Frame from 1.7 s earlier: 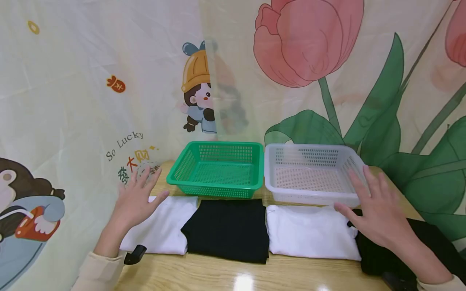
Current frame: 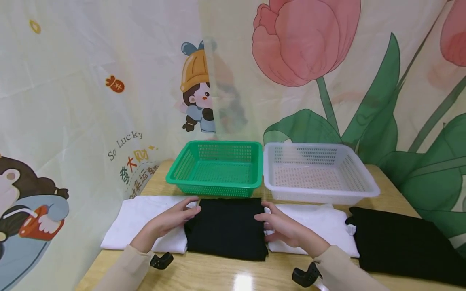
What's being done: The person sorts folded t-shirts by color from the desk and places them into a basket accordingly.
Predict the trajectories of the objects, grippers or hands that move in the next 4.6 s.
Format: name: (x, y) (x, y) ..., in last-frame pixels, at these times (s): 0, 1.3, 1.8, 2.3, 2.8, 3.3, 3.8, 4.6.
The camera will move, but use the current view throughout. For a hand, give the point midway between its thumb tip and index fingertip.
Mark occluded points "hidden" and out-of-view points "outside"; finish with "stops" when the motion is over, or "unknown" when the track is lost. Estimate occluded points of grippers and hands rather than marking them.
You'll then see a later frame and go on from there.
folded black t-shirt: (226, 228) (227, 226) (220, 214) (218, 180) (217, 164) stops
left hand: (198, 205) (205, 212) (193, 196) (189, 163) (192, 151) (193, 152) (196, 153) (199, 158)
right hand: (257, 211) (251, 214) (247, 200) (244, 166) (238, 154) (236, 155) (234, 155) (236, 163)

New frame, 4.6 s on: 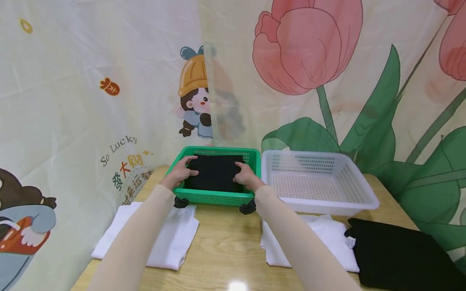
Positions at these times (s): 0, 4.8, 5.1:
folded black t-shirt: (405, 254) (402, 251) (378, 246)
left hand: (195, 164) (363, 236) (337, 230)
right hand: (233, 171) (423, 230) (401, 225)

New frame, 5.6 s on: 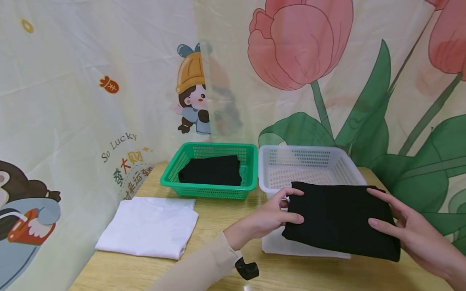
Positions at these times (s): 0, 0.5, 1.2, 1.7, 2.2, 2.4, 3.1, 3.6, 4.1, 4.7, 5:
folded black t-shirt: (340, 219) (284, 194) (233, 171) (214, 163) (211, 166) (211, 167) stops
left hand: (301, 207) (256, 183) (209, 161) (191, 153) (189, 158) (190, 160) (190, 163) (196, 157) (186, 173) (148, 191) (134, 199)
right hand: (368, 201) (310, 183) (255, 165) (232, 156) (228, 160) (227, 163) (227, 164) (248, 149) (263, 168) (236, 204) (223, 214)

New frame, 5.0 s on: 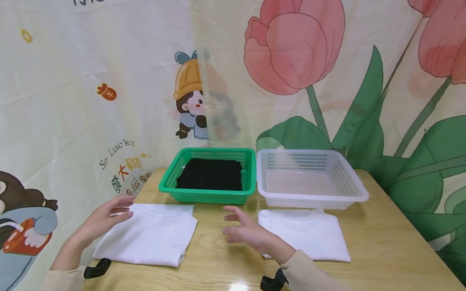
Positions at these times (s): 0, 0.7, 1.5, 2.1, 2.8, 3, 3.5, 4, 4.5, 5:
folded white t-shirt: (149, 234) (149, 234) (154, 234) (158, 234) (169, 236) (174, 236) (194, 234) (228, 231) (269, 219) (302, 191)
left hand: (132, 206) (128, 221) (130, 223) (134, 227) (145, 229) (148, 231) (164, 224) (196, 221) (232, 207) (265, 179)
right hand: (221, 219) (199, 225) (193, 224) (188, 225) (193, 224) (198, 223) (218, 218) (254, 213) (299, 202) (330, 179)

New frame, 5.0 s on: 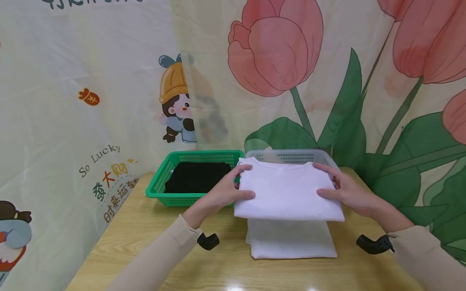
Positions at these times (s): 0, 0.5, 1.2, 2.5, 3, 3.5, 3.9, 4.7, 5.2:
folded white t-shirt: (287, 191) (298, 170) (296, 169) (292, 180) stops
folded white t-shirt: (291, 238) (291, 238) (291, 238) (291, 238) (291, 238) (291, 238) (291, 238) (291, 238) (283, 231)
left hand: (252, 180) (267, 160) (269, 162) (269, 171) (261, 168) (244, 194) (241, 211) (251, 223) (259, 225)
right hand: (315, 178) (322, 158) (318, 159) (313, 168) (333, 161) (355, 183) (353, 209) (331, 227) (318, 225)

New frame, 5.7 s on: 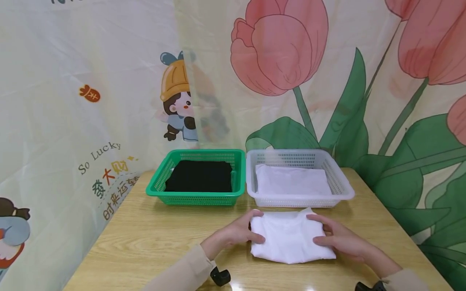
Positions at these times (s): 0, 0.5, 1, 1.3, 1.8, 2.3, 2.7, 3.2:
folded white t-shirt: (291, 236) (298, 229) (304, 214) (305, 193) (304, 176) (300, 171) (295, 172) (295, 179)
left hand: (263, 228) (267, 221) (270, 206) (273, 187) (276, 170) (274, 167) (271, 170) (270, 173)
right hand: (309, 228) (322, 219) (331, 202) (332, 185) (327, 172) (319, 166) (312, 168) (310, 174)

